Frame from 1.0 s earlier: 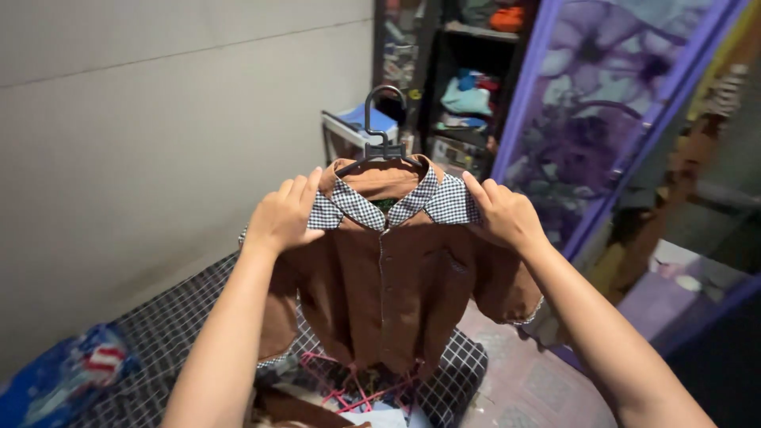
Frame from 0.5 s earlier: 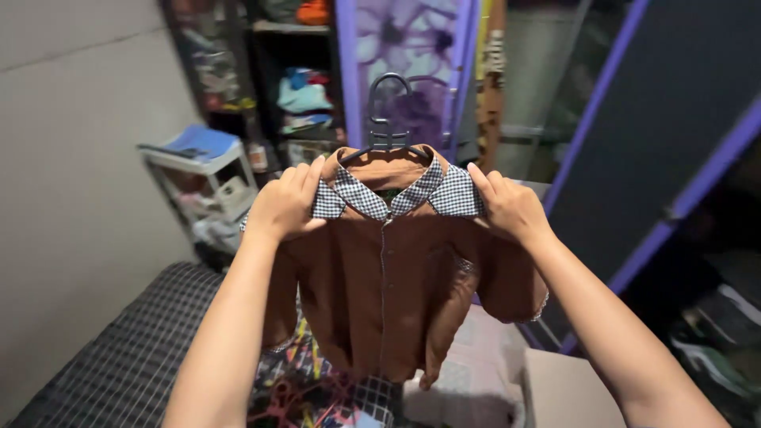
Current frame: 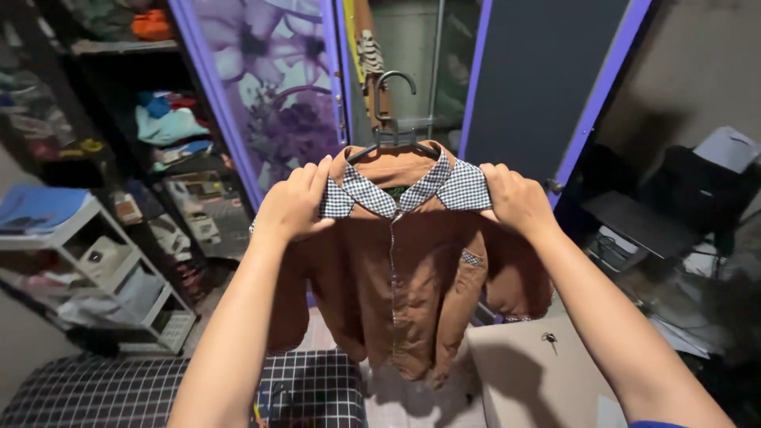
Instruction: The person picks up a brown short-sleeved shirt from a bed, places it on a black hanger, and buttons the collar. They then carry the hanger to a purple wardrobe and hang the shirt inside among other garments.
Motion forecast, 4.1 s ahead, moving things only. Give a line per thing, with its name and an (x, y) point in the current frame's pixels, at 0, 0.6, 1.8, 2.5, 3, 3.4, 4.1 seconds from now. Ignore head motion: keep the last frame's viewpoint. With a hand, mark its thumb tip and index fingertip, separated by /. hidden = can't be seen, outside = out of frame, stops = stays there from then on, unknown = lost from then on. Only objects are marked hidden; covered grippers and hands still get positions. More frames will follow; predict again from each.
brown short-sleeved shirt with checkered collar: (395, 259) (430, 230) (427, 151) (383, 102) (385, 76) (401, 68) (406, 44)
black clothes hanger: (396, 136) (458, 103) (447, 22) outside outside outside outside
left hand: (327, 226)/(328, 160) (398, 183)/(397, 177) (428, 112)/(430, 113) (395, 43)/(398, 44) (399, 9)/(400, 9) outside outside
right hand: (471, 211)/(484, 162) (520, 158)/(523, 120) (426, 100)/(426, 117) (391, 37)/(390, 51) (390, 4)/(387, 14) outside/(398, 4) outside

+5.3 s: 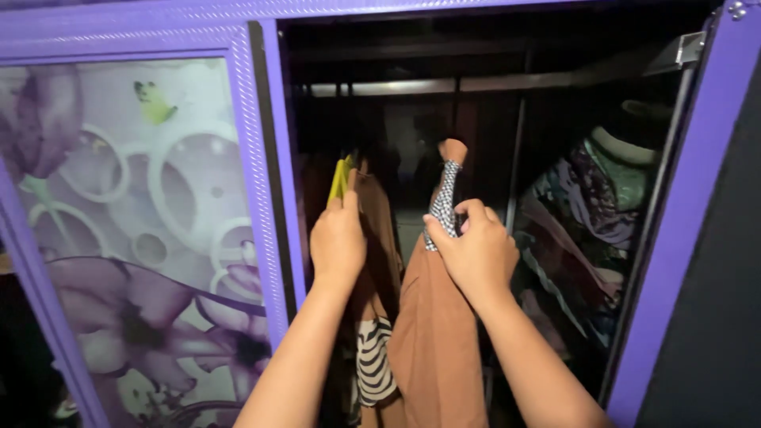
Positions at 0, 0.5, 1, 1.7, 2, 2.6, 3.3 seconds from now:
brown short-sleeved shirt with checkered collar: (438, 303) (426, 293) (411, 289) (391, 291) (387, 295) (373, 318) (375, 318)
black clothes hanger: (455, 137) (448, 133) (425, 138) (360, 141) (355, 141) (332, 147) (337, 145)
left hand: (351, 228)/(350, 197) (337, 225)/(345, 216) (357, 213)/(354, 214) (351, 221)/(352, 218) (341, 221)/(345, 220) (329, 230)/(330, 229) (349, 219)/(345, 220)
right hand: (428, 223)/(459, 215) (421, 212)/(439, 198) (385, 212)/(403, 191) (360, 228)/(363, 199) (356, 230)/(362, 201) (354, 239)/(361, 212) (356, 232)/(365, 208)

